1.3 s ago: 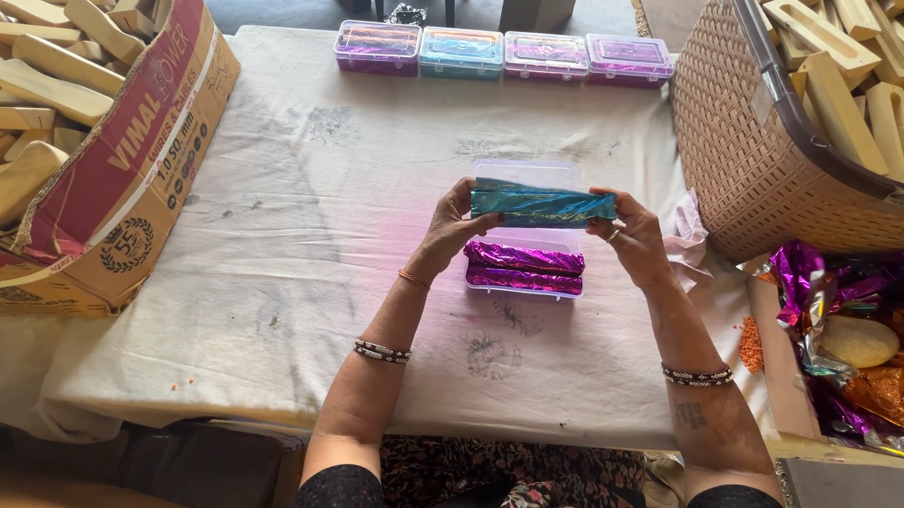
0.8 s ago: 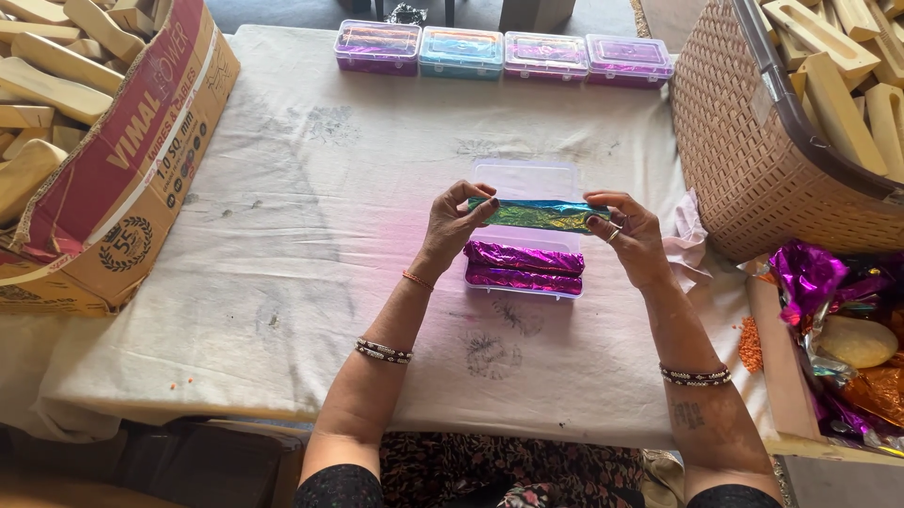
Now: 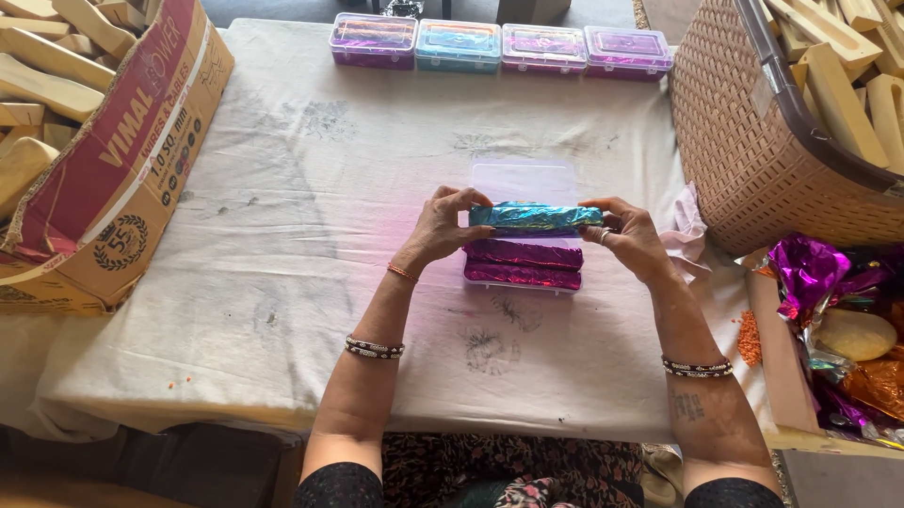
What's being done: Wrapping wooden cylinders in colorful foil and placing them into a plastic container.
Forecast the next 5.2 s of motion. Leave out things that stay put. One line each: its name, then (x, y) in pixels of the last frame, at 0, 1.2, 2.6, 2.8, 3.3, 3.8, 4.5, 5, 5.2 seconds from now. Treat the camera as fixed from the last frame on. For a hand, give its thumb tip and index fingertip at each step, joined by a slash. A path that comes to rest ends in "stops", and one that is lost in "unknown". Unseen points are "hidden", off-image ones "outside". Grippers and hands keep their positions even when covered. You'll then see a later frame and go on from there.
blue foil-wrapped cylinder: (535, 217) (519, 233) stops
left hand: (492, 233)/(488, 209) (483, 236)/(477, 227) (473, 232)/(460, 195) (464, 222)/(461, 194) (470, 229)/(470, 203) (459, 192)/(460, 180) (462, 230)/(480, 191) (471, 233)/(483, 202) (468, 234)/(482, 201)
right hand: (580, 231)/(579, 205) (566, 243)/(565, 232) (579, 232)/(574, 225) (587, 233)/(576, 225) (572, 237)/(568, 225) (602, 204)/(581, 214) (586, 237)/(575, 214) (572, 241)/(568, 223) (575, 244)/(567, 225)

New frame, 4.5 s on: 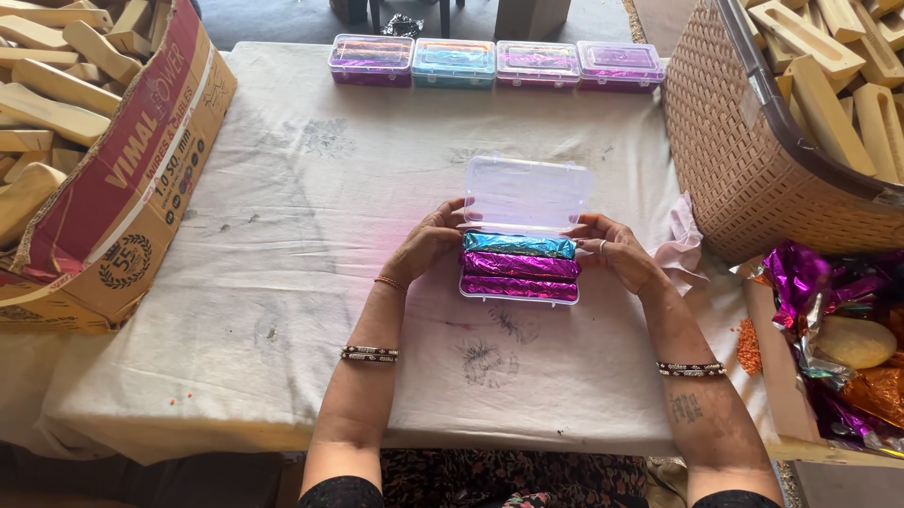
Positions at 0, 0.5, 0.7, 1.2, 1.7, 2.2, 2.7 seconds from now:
blue foil-wrapped cylinder: (520, 244) (520, 244) (519, 245) (519, 242) (531, 242) (517, 218) (506, 196)
clear plastic container with hinged lid: (520, 264) (520, 264) (519, 265) (519, 263) (528, 265) (520, 239) (505, 215)
left hand: (459, 239)/(476, 200) (468, 241)/(480, 211) (464, 242)/(478, 210) (484, 259)/(490, 227) (520, 300)/(524, 248) (506, 288)/(514, 234) (491, 251)/(490, 207)
right hand: (582, 244)/(571, 220) (568, 248)/(564, 230) (571, 250)/(563, 232) (570, 250)/(560, 232) (574, 241)/(567, 227) (575, 227)/(570, 215) (557, 236)/(550, 217)

